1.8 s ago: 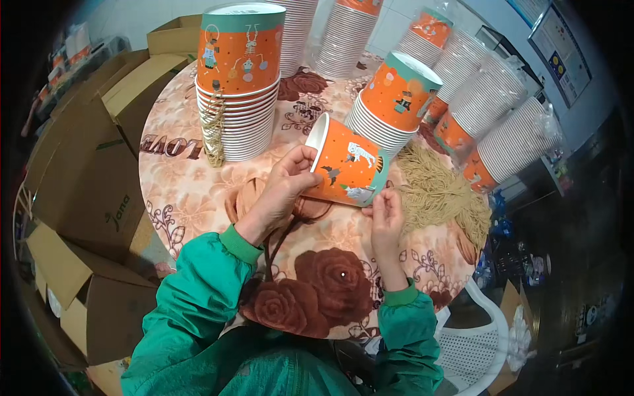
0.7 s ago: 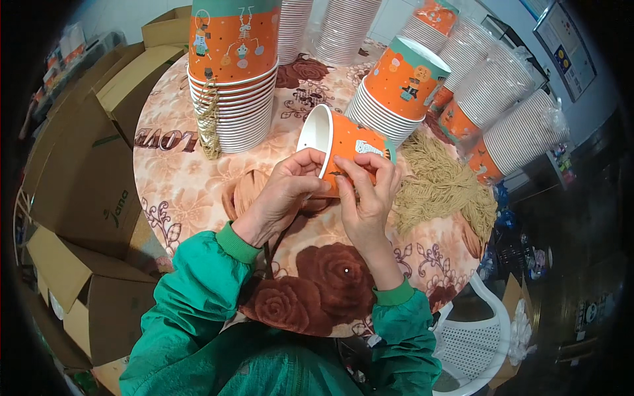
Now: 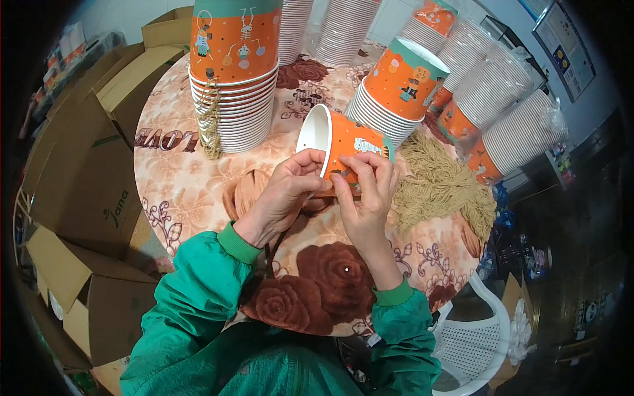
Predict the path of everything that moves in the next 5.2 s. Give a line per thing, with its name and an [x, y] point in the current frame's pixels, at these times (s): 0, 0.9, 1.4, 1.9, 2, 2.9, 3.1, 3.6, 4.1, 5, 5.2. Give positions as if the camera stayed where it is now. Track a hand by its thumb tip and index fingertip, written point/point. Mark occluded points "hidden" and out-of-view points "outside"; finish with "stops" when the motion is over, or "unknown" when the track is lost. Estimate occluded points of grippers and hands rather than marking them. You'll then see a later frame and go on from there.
orange Halloween paper bucket: [345, 148] [351, 155] [356, 161] [336, 156] [333, 155] [364, 167] [364, 169] [342, 158] [354, 162] [350, 160] [354, 164]
left hand: [328, 184]/[334, 160] [322, 183]/[327, 161] [331, 189]/[335, 171] [325, 167]/[328, 154] [315, 157]/[319, 144] [336, 203]/[346, 177] [332, 196]/[342, 176] [314, 163]/[318, 146] [333, 188]/[338, 171] [321, 170]/[330, 159] [327, 189]/[337, 167]
right hand: [339, 177]/[346, 159] [396, 170]/[406, 157] [404, 168]/[398, 171] [365, 186]/[379, 159] [355, 188]/[367, 167] [418, 172]/[420, 167] [415, 171]/[413, 165] [365, 189]/[393, 158] [394, 178]/[410, 161] [385, 178]/[392, 164] [398, 174]/[398, 162]

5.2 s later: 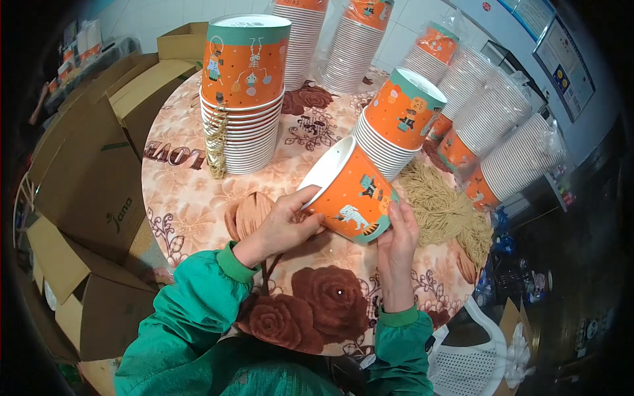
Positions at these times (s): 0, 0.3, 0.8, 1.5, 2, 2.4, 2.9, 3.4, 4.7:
orange Halloween paper bucket: [351, 192] [350, 187] [342, 187] [350, 189] [336, 181] [341, 182] [343, 182] [346, 181] [349, 185]
left hand: [325, 215]/[334, 194] [323, 209]/[330, 193] [321, 206]/[326, 184] [329, 217]/[333, 201] [324, 200]/[329, 185] [326, 208]/[331, 193] stops
right hand: [393, 202]/[394, 190] [395, 202]/[393, 190] [372, 209]/[385, 191] [394, 201]/[389, 190] [347, 221]/[367, 194] [367, 212]/[379, 193] [367, 210]/[382, 193] [377, 206]/[387, 193] [382, 205]/[392, 194]

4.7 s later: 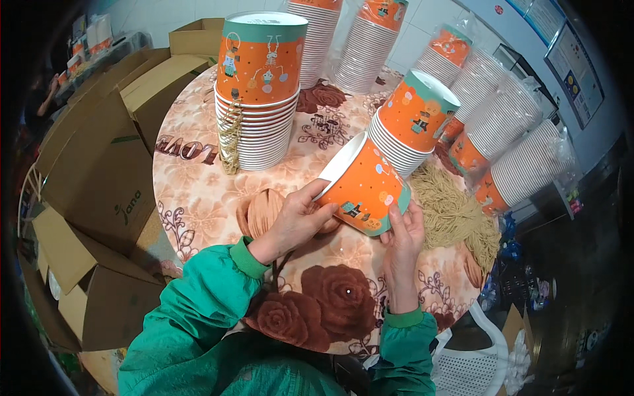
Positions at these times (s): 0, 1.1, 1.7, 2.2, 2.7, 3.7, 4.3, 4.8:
left hand: [336, 205]/[343, 188] [335, 203]/[333, 181] [339, 209]/[335, 189] [341, 213]/[339, 194] [341, 225]/[350, 208] [343, 233]/[352, 218] [341, 230]/[350, 218] [331, 225]/[347, 199]
right hand: [394, 206]/[404, 195] [393, 207]/[400, 196] [405, 205]/[400, 193] [390, 207]/[387, 199] [358, 226]/[367, 209] [367, 235]/[366, 217] [367, 232]/[369, 215] [398, 227]/[394, 219]

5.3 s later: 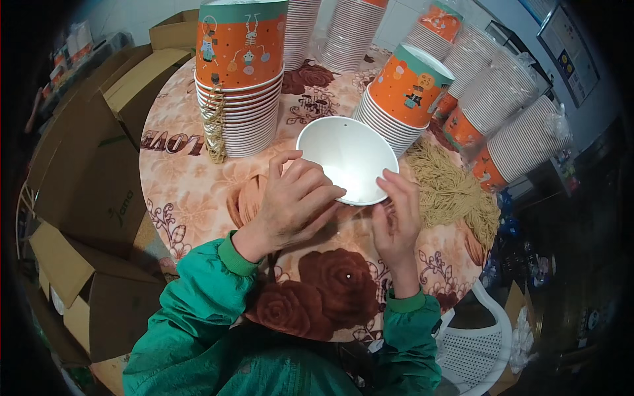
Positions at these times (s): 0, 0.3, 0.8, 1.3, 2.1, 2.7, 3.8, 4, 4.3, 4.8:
orange Halloween paper bucket: [347, 163] [348, 163] [323, 148] [327, 156] stops
piece of tan twine: hidden hidden [415, 189] [410, 214] [402, 217] [396, 213] [337, 215] [337, 216] [334, 219] [330, 215]
left hand: [333, 205]/[341, 191] [335, 205]/[343, 191] [325, 194]/[336, 181] [318, 189]/[333, 177] [319, 190]/[333, 177] [320, 188]/[330, 179] [320, 198]/[327, 186] [334, 218]/[329, 209] [336, 229]/[329, 217] [326, 224]/[318, 222]
right hand: [384, 203]/[383, 180] [365, 209]/[368, 188] [421, 192]/[422, 187] [414, 215]/[415, 214] [409, 219]/[411, 217] [400, 216]/[402, 214] [345, 224]/[349, 220] [343, 228]/[345, 225] [345, 227]/[343, 219] [334, 231]/[336, 221]

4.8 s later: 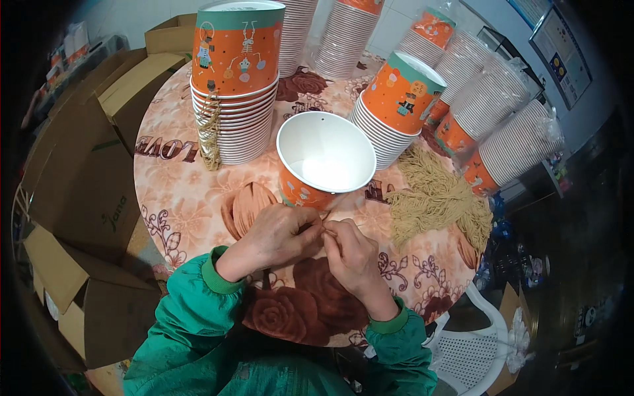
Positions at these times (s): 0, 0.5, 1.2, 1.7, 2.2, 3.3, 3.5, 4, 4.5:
piece of tan twine: [324, 221] [326, 225] [327, 225] [329, 225] [332, 221] [328, 219] [333, 218] [346, 211] [353, 206]
left hand: [321, 230]/[313, 228] [320, 230]/[317, 225] [326, 226]/[325, 237] [318, 228]/[318, 228] [327, 219]/[323, 232] [320, 225]/[318, 223] [322, 217]/[322, 211] [318, 198]/[329, 185] [333, 214]/[347, 201]
right hand: [329, 237]/[330, 227] [335, 233]/[339, 226] [336, 232]/[337, 226] [331, 232]/[336, 225] [339, 228]/[342, 223] [332, 230]/[336, 226] [335, 227]/[341, 225] [348, 217]/[354, 217] [355, 211]/[361, 211]

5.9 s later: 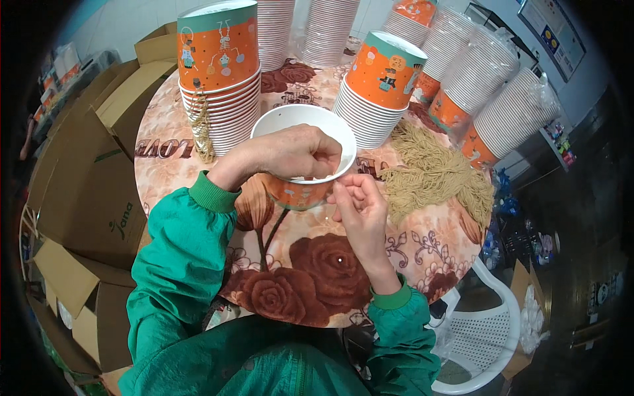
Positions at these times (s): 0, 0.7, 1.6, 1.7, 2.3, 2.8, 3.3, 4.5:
orange Halloween paper bucket: [302, 156] [300, 153] [300, 153] [300, 153] [324, 147] [329, 141] [328, 143] [322, 143]
piece of tan twine: [334, 182] [331, 196] [323, 194] [322, 195] [324, 185] [329, 178] [324, 187] [320, 186]
left hand: [328, 170]/[325, 169] [290, 187]/[289, 178] [288, 202]/[283, 192] [282, 181]/[274, 169] [298, 142]/[288, 134] [328, 186]/[327, 178] [323, 195]/[318, 193] [315, 191]/[315, 191]
right hand: [338, 186]/[340, 183] [343, 196]/[322, 196] [322, 203]/[316, 201] [325, 201]/[318, 203] [325, 198]/[321, 200] [325, 203]/[320, 201] [320, 204]/[314, 205] [328, 203]/[325, 191]

